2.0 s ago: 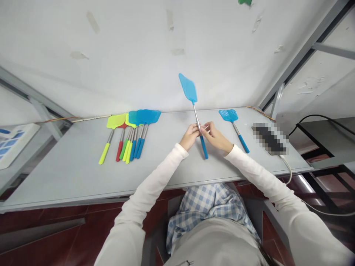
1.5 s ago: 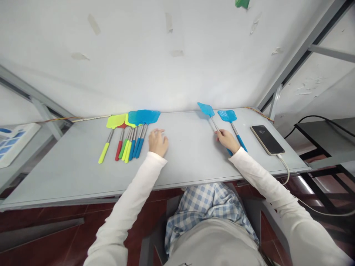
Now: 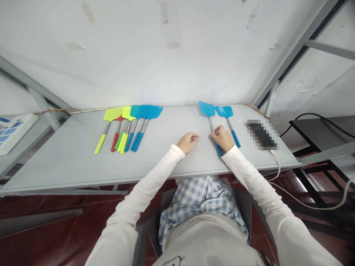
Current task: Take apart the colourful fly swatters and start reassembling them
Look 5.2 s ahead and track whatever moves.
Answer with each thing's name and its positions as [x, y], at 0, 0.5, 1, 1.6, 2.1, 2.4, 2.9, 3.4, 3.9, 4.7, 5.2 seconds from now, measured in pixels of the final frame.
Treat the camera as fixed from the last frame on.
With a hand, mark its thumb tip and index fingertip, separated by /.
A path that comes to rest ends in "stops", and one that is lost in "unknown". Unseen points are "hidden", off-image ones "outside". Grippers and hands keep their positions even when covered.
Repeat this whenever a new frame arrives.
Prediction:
blue telescopic fly swatter: [211, 126] [198, 114] [191, 128] [191, 127] [193, 128] [192, 116] [211, 124] [219, 123] [222, 125] [219, 121] [219, 121]
blue telescopic fly swatter: [145, 126] [145, 126] [145, 126] [145, 126] [145, 126] [145, 126] [145, 126] [145, 126] [162, 127] [189, 124] [186, 120]
left hand: [197, 140]/[198, 138] [194, 129]/[196, 124] [180, 128]/[181, 127] [177, 132]/[168, 132] [185, 133]/[176, 132] [185, 128]/[183, 124] [185, 141]/[183, 131] [145, 134]/[144, 131] [158, 133]/[157, 130] [186, 127]/[186, 124] [170, 125]/[171, 124]
right hand: [213, 133]/[215, 132] [203, 130]/[201, 128] [211, 130]/[210, 129] [216, 119]/[215, 117] [211, 120]/[212, 117] [224, 105]/[214, 116] [208, 124]/[208, 128] [219, 126]/[221, 122] [224, 127]/[226, 124] [198, 124]/[198, 124] [207, 119]/[208, 120]

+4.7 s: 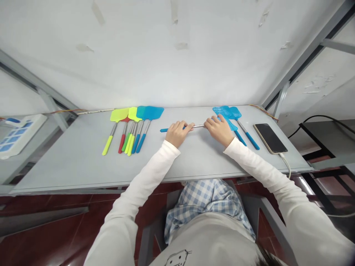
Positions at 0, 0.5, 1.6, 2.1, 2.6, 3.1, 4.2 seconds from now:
blue telescopic fly swatter: [197, 126] [195, 123] [190, 125] [197, 127] [195, 126] [193, 124] [196, 132]
left hand: [193, 129]/[193, 126] [177, 127]/[177, 125] [185, 128]/[181, 128] [190, 132]/[183, 132] [182, 130]/[179, 129] [165, 130]/[162, 132] [192, 135]/[183, 134]
right hand: [205, 126]/[204, 126] [215, 121]/[215, 121] [209, 121]/[211, 122] [208, 121]/[215, 127] [218, 116]/[223, 124] [222, 117]/[224, 119] [198, 129]/[203, 131]

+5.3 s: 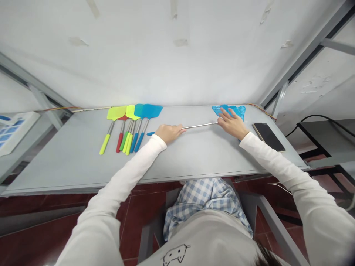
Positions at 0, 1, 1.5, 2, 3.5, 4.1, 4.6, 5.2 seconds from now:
blue telescopic fly swatter: [197, 126] [186, 125] [192, 121] [193, 124] [189, 122] [198, 125] [187, 124] [191, 128]
left hand: [186, 129]/[178, 130] [185, 128]/[177, 127] [183, 125]/[176, 125] [185, 128]/[180, 127] [144, 131]/[137, 133] [188, 129]/[180, 129] [171, 131]/[164, 130] [181, 135]/[173, 134]
right hand: [219, 121]/[218, 121] [212, 122]/[215, 121] [207, 116]/[211, 119] [215, 115]/[223, 120] [237, 114]/[241, 115] [204, 121]/[210, 123] [229, 106]/[225, 109] [216, 117]/[218, 116]

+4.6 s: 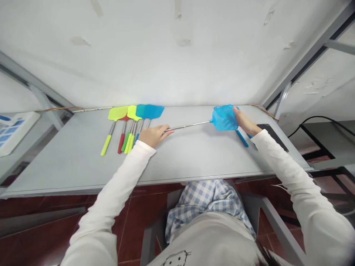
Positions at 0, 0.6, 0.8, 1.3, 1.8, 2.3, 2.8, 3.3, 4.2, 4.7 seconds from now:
blue telescopic fly swatter: [190, 126] [193, 130] [196, 131] [198, 115] [210, 125] [216, 124] [226, 125] [231, 124] stops
blue telescopic fly swatter: [148, 126] [148, 126] [148, 126] [148, 126] [148, 126] [148, 126] [155, 127] [180, 124] [195, 119] [193, 112]
left hand: [173, 132]/[166, 131] [183, 136]/[175, 136] [187, 136]/[180, 135] [189, 124]/[185, 130] unknown
right hand: [232, 107]/[227, 111] [219, 119]/[221, 117] [214, 121]/[217, 120] [231, 100]/[220, 110] [208, 123]/[205, 122] [214, 122]/[216, 119] [223, 121]/[225, 118] [228, 124]/[231, 119] [200, 119]/[197, 116] [215, 110]/[212, 109]

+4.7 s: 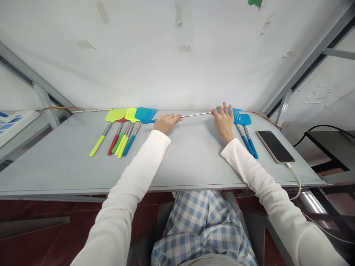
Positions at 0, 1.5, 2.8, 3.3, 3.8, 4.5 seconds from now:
blue telescopic fly swatter: [191, 115] [190, 121] [197, 120] [195, 121] [198, 122] [202, 124]
left hand: [182, 120]/[179, 119] [184, 124]/[182, 122] [180, 124]/[177, 124] [171, 125]/[164, 126] [173, 125]/[167, 128] [183, 126]/[177, 129]
right hand: [214, 115]/[211, 114] [202, 123]/[202, 123] [212, 118]/[215, 120] [226, 118]/[226, 119] [224, 118]/[221, 122] [212, 121]/[210, 124]

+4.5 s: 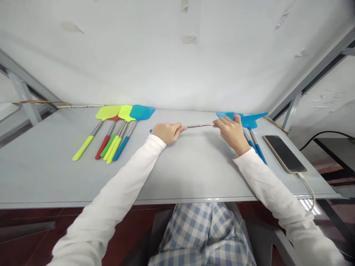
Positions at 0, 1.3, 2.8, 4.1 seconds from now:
blue telescopic fly swatter: [206, 126] [194, 124] [196, 129] [204, 131]
left hand: [185, 128]/[177, 130] [179, 127]/[172, 127] [197, 133]/[194, 130] [194, 133]/[187, 133]
right hand: [217, 123]/[214, 126] [224, 125]/[218, 124] [201, 131]/[198, 129] [199, 132]/[205, 131]

